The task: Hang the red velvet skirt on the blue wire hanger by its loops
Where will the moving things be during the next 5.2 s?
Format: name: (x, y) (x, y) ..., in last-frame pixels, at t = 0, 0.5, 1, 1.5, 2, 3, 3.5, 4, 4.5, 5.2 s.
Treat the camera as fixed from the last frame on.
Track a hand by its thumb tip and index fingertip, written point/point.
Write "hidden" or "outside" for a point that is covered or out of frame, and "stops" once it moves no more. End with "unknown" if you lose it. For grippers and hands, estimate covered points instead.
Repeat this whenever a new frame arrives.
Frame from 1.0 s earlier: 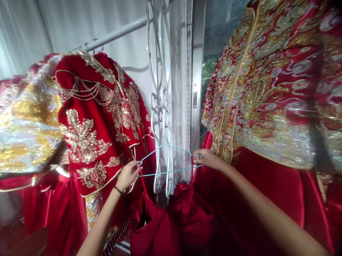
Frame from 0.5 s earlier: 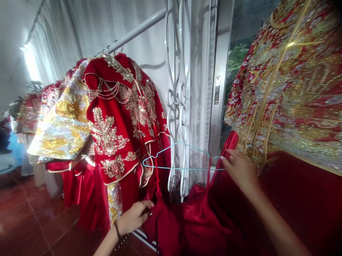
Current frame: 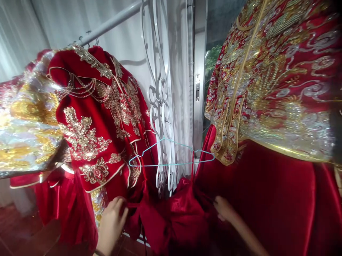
red velvet skirt: (172, 222) (175, 225) (171, 209) (171, 208) (164, 208) (168, 199) (165, 193) (162, 192) (171, 203) (171, 214)
left hand: (126, 206)/(127, 203) (133, 196)/(135, 194) (129, 165)/(129, 162) (143, 162)/(140, 165) (128, 177)/(129, 168) (139, 159)/(140, 155) (194, 154)/(193, 154) (192, 154)/(193, 160) (167, 160)/(169, 156) (138, 159)/(137, 156)
right hand: (211, 200)/(214, 206) (220, 184)/(217, 182) (211, 155)/(211, 150) (196, 152)/(198, 158) (145, 152)/(142, 148) (144, 156)/(143, 148) (208, 164)/(208, 168) (196, 144)/(193, 147) (191, 157)/(190, 150) (195, 156)/(197, 153)

